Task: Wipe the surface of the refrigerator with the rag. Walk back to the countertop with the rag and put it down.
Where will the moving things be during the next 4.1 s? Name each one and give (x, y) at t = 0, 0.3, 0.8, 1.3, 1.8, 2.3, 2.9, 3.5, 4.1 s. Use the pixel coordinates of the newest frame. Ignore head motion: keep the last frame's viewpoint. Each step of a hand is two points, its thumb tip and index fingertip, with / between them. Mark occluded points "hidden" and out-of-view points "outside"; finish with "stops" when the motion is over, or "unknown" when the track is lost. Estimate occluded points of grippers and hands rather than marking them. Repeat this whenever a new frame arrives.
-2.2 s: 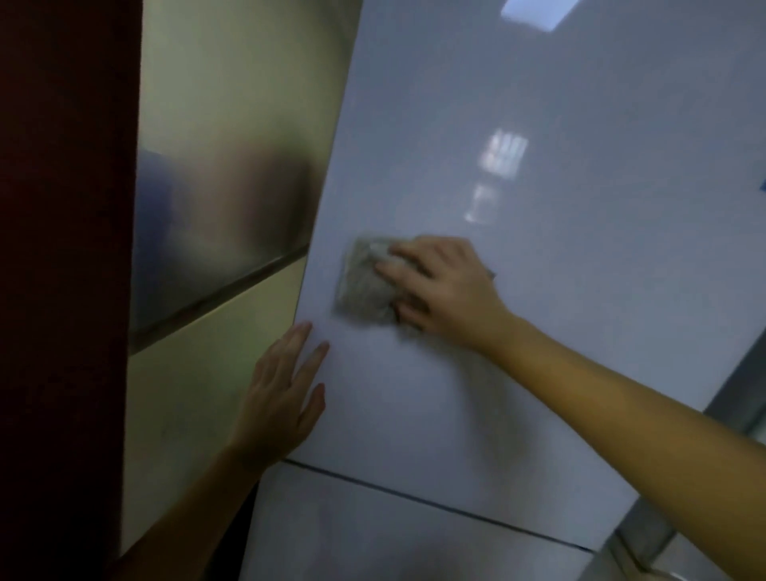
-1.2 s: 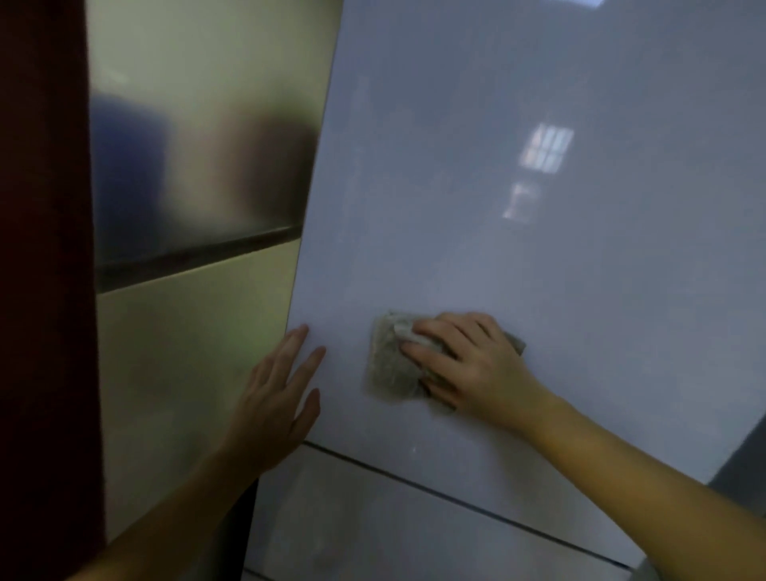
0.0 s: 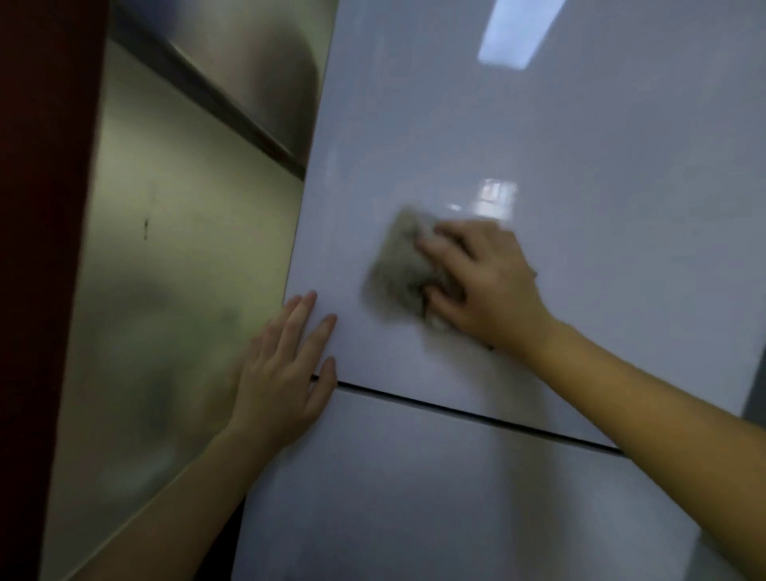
gray rag: (413, 271) (439, 386) (491, 315) (649, 198) (628, 364) (719, 63) (671, 373) hidden hidden
left hand: (328, 355)/(325, 317) (346, 351)/(339, 307) (404, 288)/(395, 245) (476, 260)/(471, 220) (483, 251)/(482, 214) (503, 94)/(498, 64) (510, 215)/(478, 205) outside outside
right hand: (430, 283)/(428, 239) (459, 384)/(441, 359) (511, 322)/(507, 277) (656, 215)/(674, 163) (643, 371)/(634, 333) (726, 78)/(739, 27) (665, 364)/(653, 329) unknown

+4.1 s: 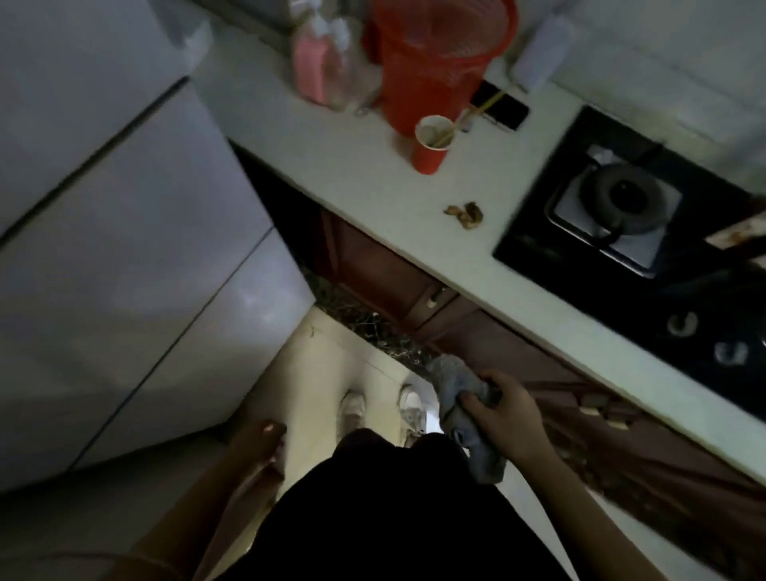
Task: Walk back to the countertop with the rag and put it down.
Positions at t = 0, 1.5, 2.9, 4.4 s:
gray rag: (463, 413) outside outside outside
left hand: (275, 433)/(276, 445) (656, 530)/(643, 526) outside outside
right hand: (459, 396)/(469, 381) outside outside outside

